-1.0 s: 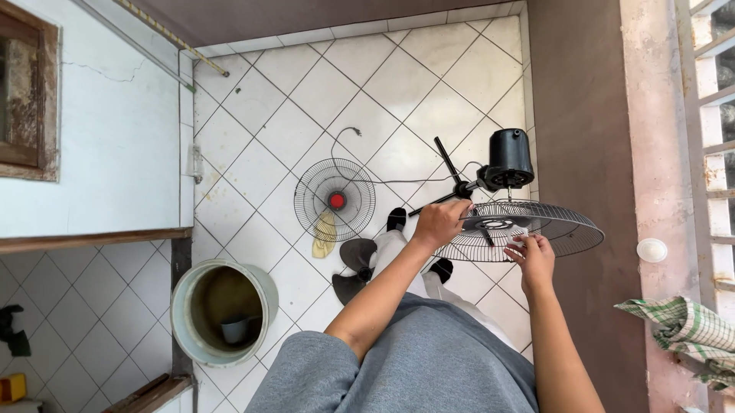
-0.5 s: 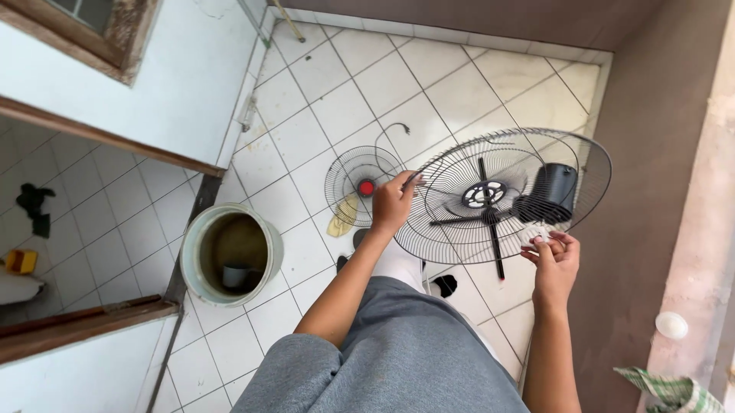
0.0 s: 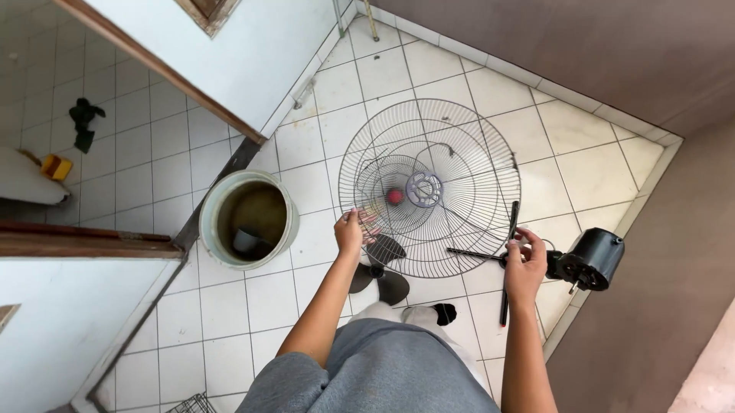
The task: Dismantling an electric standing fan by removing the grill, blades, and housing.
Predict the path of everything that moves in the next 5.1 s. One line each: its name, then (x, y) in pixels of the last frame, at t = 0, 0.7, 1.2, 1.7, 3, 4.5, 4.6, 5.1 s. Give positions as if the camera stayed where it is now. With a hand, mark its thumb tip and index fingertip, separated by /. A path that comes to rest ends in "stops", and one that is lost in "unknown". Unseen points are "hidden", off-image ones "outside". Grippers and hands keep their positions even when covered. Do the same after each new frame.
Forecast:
rear wire fan grill with open hub: (426, 189) (340, 238) (280, 329) (222, 377) (240, 354) (208, 404) stops
small white plastic ring nut: (517, 242) (391, 241) (354, 301) (326, 337) (307, 361) (285, 359) stops
left hand: (354, 208)/(364, 212) (291, 275)/(307, 278) (268, 369)/(272, 370) outside outside (340, 385)/(335, 354) (353, 379)/(349, 347) outside/(373, 397)
right hand: (511, 242)/(518, 229) (400, 248)/(406, 235) (373, 309)/(381, 302) (347, 350)/(355, 345) (318, 379)/(326, 373) outside outside outside

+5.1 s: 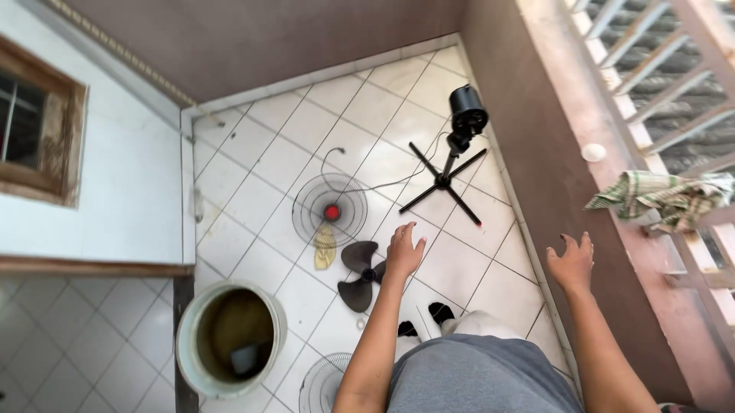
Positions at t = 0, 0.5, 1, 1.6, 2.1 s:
left hand: (424, 239)/(413, 223) (368, 246)/(359, 228) (311, 263)/(297, 255) (315, 265)/(300, 266) (334, 279)/(322, 284)
right hand: (548, 252)/(564, 235) (513, 267)/(533, 251) (466, 218)/(476, 199) (411, 188)/(411, 172) (398, 201)/(398, 191)

